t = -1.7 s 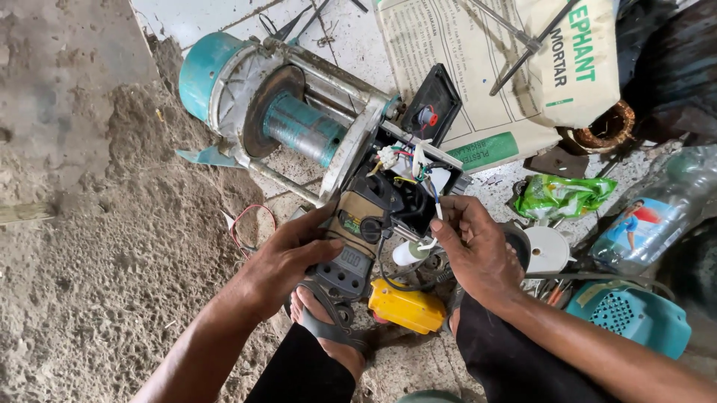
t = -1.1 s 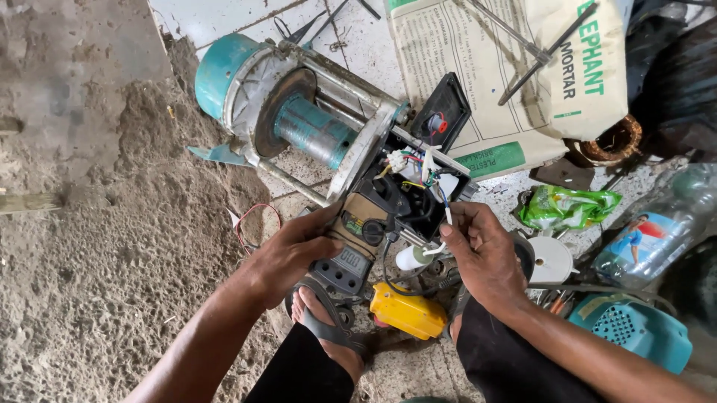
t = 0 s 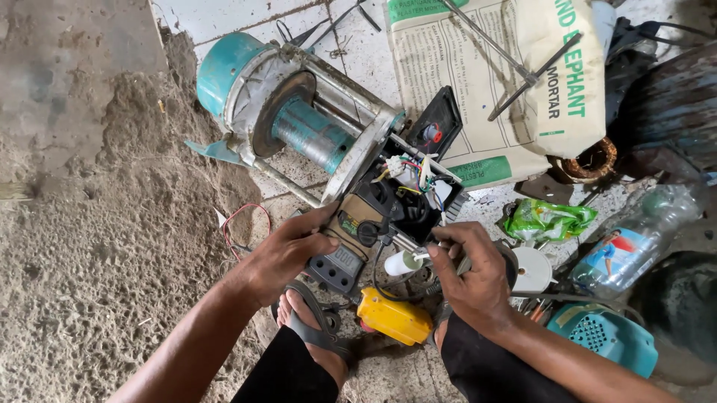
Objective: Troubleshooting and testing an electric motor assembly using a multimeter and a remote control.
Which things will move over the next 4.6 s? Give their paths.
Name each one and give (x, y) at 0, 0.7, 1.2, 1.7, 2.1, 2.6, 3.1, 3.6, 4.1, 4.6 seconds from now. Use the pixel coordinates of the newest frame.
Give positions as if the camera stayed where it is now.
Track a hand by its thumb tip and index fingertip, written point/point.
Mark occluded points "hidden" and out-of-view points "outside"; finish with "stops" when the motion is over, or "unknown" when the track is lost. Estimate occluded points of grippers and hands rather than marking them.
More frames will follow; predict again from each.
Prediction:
left hand: (329, 241)/(339, 203) (329, 238)/(337, 199) (330, 239)/(334, 200) (334, 236)/(324, 193) (402, 355)/(391, 360) (360, 273)/(364, 271) (371, 235)/(373, 230) (381, 252)/(367, 244) (361, 263)/(352, 258) (348, 262)/(343, 260)
right hand: (435, 245)/(436, 232) (480, 184)/(472, 171) (437, 159)/(432, 164) (440, 167)/(434, 173) (440, 172)/(432, 174) (437, 173)/(431, 174) (437, 166)/(431, 173) (448, 169)/(433, 168) stops

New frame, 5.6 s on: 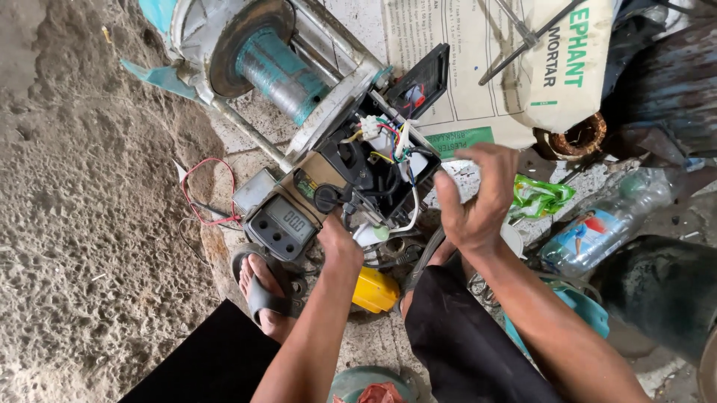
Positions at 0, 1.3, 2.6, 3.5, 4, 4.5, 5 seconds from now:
white-sleeved wire bundle: (414, 199) (412, 167) (405, 154) (420, 140) (454, 160) (458, 171) (451, 181)
left hand: (329, 215)/(334, 213) (386, 184)/(378, 174) (397, 184)/(388, 175) stops
right hand: (438, 176)/(454, 155) (417, 186)/(425, 178) (411, 174)/(404, 171) (425, 136)/(418, 129) (474, 146)/(466, 147) (456, 189)/(462, 148) (463, 173)/(460, 195)

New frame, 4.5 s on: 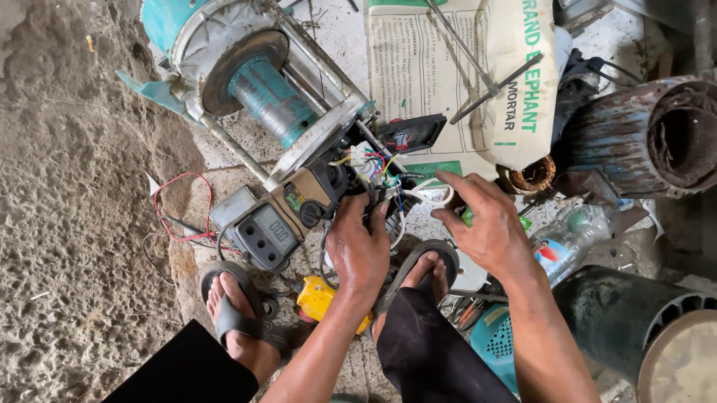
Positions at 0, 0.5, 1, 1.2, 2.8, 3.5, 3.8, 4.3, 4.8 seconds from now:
teal and silver electric hoist motor assembly: (286, 114) (285, 115) (284, 114) (285, 113) (308, 121) (282, 116) stops
white-sleeved wire bundle: (434, 194) (426, 203) (425, 199) (427, 199) (420, 185) (397, 150) stops
left hand: (383, 205)/(371, 199) (379, 206)/(370, 199) (374, 209)/(367, 198) (371, 210)/(364, 200) outside (266, 113)/(271, 131) (277, 77)/(257, 109) (273, 79)/(231, 107) outside
right hand: (432, 208)/(438, 173) (437, 197)/(434, 216) (440, 188)/(431, 213) (443, 186)/(434, 213) (430, 188)/(428, 196) (398, 243)/(401, 239) stops

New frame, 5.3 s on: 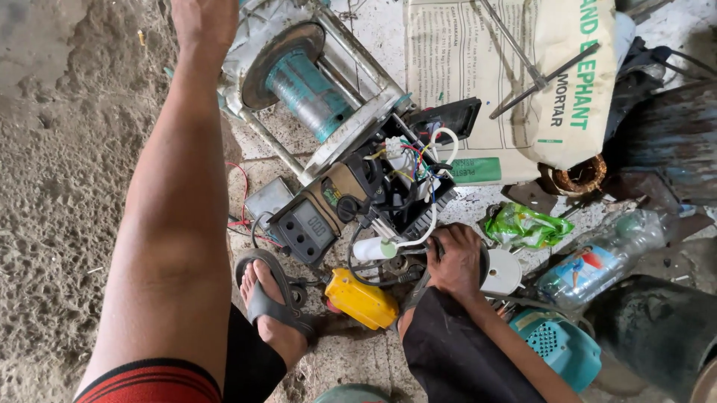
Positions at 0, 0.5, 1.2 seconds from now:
right hand: (429, 240)/(433, 238) (435, 241)/(438, 228) outside

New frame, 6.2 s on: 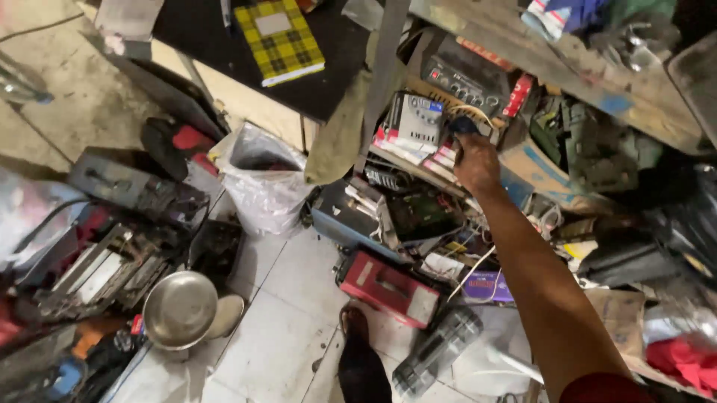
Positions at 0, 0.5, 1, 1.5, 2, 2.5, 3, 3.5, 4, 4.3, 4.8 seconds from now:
black smartphone: (463, 130) (463, 130) (470, 127) (442, 149) (420, 141) (376, 122) (227, 310) outside outside outside outside
right hand: (458, 149)/(462, 146) (458, 110)/(452, 89) (458, 158)/(484, 133) (440, 190)/(457, 148) (483, 185)/(479, 193) (475, 186)/(473, 192) (309, 291)/(280, 292) outside outside outside outside

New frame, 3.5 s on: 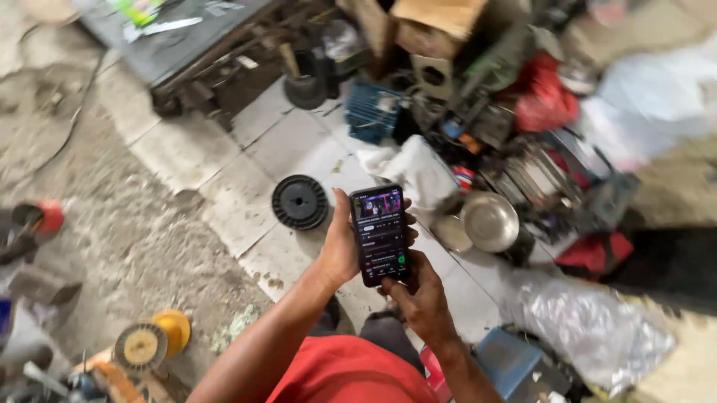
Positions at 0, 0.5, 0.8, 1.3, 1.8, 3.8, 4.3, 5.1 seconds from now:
black smartphone: (380, 235) (162, 165) (66, 155) outside outside outside outside outside
left hand: (335, 191)/(408, 205) (120, 163)/(186, 132) (44, 164)/(89, 142) outside outside outside outside outside
right hand: (387, 280)/(393, 261) (208, 203)/(218, 185) (124, 153)/(127, 168) outside outside outside outside outside

